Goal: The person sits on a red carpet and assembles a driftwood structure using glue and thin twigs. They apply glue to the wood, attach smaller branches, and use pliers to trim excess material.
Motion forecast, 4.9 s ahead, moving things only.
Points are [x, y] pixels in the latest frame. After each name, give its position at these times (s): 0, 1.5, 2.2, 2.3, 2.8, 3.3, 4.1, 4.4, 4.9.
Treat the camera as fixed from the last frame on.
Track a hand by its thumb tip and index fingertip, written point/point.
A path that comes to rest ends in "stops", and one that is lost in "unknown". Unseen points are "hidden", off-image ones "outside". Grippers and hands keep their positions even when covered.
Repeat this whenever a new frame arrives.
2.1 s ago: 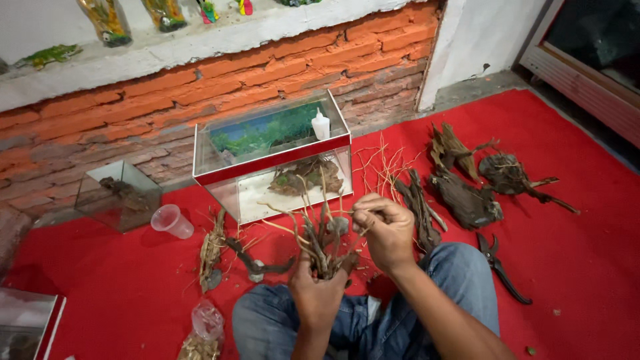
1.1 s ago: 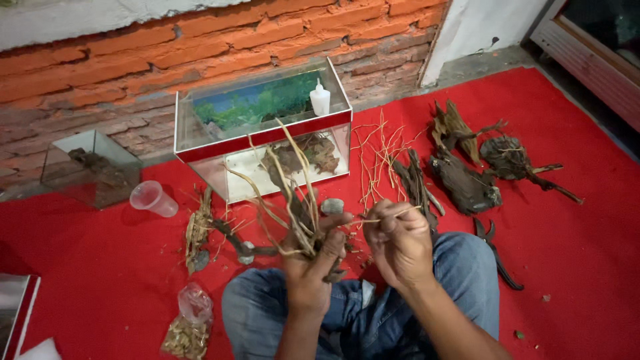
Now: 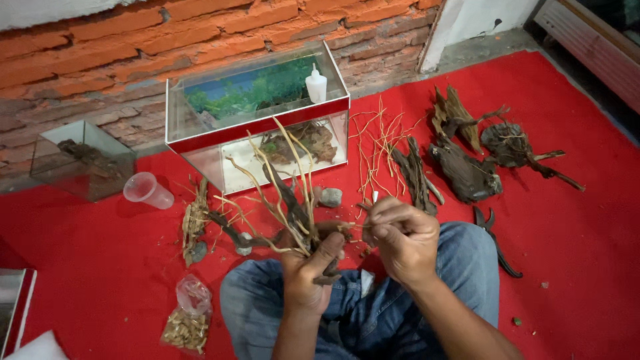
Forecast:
branched driftwood piece with stone base: [305, 228] [313, 228] [314, 227] [313, 228] [313, 228] [320, 234] [327, 236] stops
thin tan twig: [362, 225] [369, 237] [363, 235] [365, 235] [367, 232] [378, 210] [358, 213] stops
left hand: [338, 236]/[316, 198] [348, 249]/[337, 203] [348, 251]/[339, 210] [348, 250]/[340, 210] [350, 253]/[340, 212] [358, 246]/[342, 249] [363, 245]/[343, 229] [362, 246]/[338, 222] [362, 246]/[329, 213]
right hand: [375, 229]/[376, 224] [384, 229]/[378, 231] [375, 228]/[375, 226] [376, 228]/[375, 224] [376, 225]/[374, 221] [386, 206]/[387, 210] [369, 215]/[372, 210] stops

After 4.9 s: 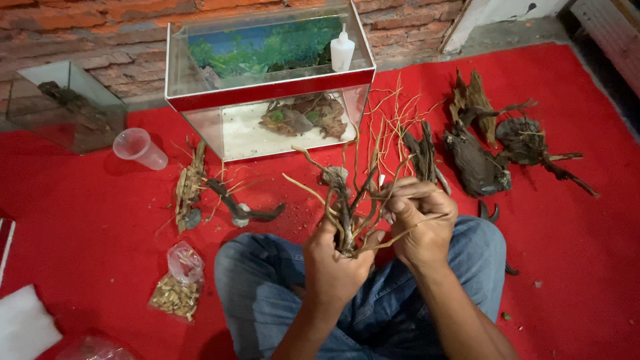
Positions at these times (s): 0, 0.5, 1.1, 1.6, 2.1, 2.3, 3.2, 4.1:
branched driftwood piece with stone base: [346, 222] [345, 218] [342, 208] [340, 206] [336, 209] [338, 209] [337, 213] [330, 228]
thin tan twig: [384, 198] [377, 192] hidden hidden hidden hidden [350, 195] [334, 208]
left hand: [380, 234]/[347, 196] [378, 231]/[344, 203] [362, 221]/[327, 192] [357, 221]/[327, 199] [356, 221]/[326, 201] [360, 221]/[328, 202] [363, 229]/[328, 206] [340, 232]/[338, 222]
right hand: [393, 201]/[398, 196] [387, 192]/[392, 191] [373, 185]/[372, 187] [363, 186]/[364, 186] [359, 186]/[362, 189] [356, 187]/[360, 190] [354, 191]/[356, 193] [342, 198]/[345, 201]

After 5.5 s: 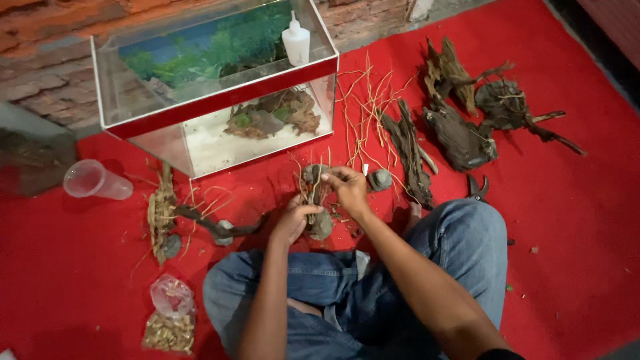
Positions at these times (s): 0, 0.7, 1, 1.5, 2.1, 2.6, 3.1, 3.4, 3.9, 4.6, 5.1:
branched driftwood piece with stone base: [315, 198] [317, 181] [318, 178] [328, 176] [327, 177] [328, 190] stops
thin tan twig: [317, 180] [321, 163] [323, 164] [328, 159] [334, 156] [349, 156] [353, 195] [356, 198] [353, 209] [354, 220] [341, 200]
left hand: [324, 211]/[319, 195] [328, 190]/[323, 178] [328, 190]/[322, 182] [327, 190]/[323, 182] [326, 194]/[320, 181] [293, 197]/[283, 191] [344, 204]/[340, 192] [343, 207]/[343, 200] [337, 217]/[340, 210] [334, 222]/[346, 222] [337, 198]/[335, 188]
right hand: [321, 176]/[324, 172] [324, 161]/[326, 158] [324, 161]/[326, 157] [329, 160]/[331, 156] [333, 159]/[336, 156] [351, 153]/[351, 153] [370, 186]/[371, 191] [371, 190]/[371, 190] [368, 201]/[371, 199] [364, 211]/[365, 209] [338, 208]/[343, 205]

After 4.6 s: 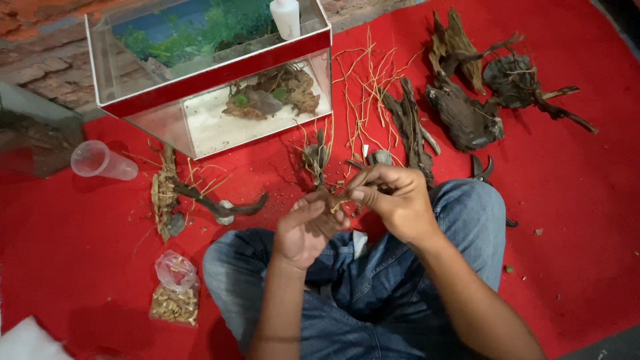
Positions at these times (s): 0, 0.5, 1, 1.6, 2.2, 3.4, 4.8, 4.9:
thin tan twig: [340, 202] [327, 181] [308, 155] [283, 149] [281, 145] [283, 131] [273, 130] [273, 130]
left hand: [322, 204]/[335, 204] [323, 179]/[322, 169] [318, 161]/[307, 153] [267, 136]/[263, 133] [259, 137]/[254, 132] [268, 133]/[261, 132] stops
right hand: [348, 192]/[350, 191] [324, 189]/[329, 186] [306, 172]/[306, 172] [310, 140]/[309, 135] [298, 152]/[295, 145] [305, 127]/[293, 123] [281, 137]/[282, 126] [281, 139]/[280, 124]

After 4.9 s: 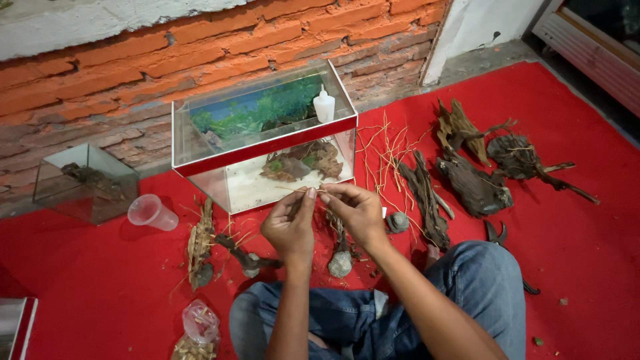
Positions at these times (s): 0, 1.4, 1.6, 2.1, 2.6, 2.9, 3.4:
thin tan twig: [314, 190] [324, 195] [327, 195] stops
white glue bottle: [324, 106] [397, 158] [396, 177] [393, 185] [391, 186] [386, 189] [383, 190]
left hand: [314, 191]/[306, 192] [330, 201]/[326, 198] [333, 203]/[329, 199] [333, 207]/[329, 203] stops
right hand: [320, 198]/[320, 186] [384, 166]/[398, 157] [385, 184]/[399, 174] [383, 191]/[396, 180] [383, 193]/[393, 183] [373, 196]/[383, 187] [373, 198]/[382, 188]

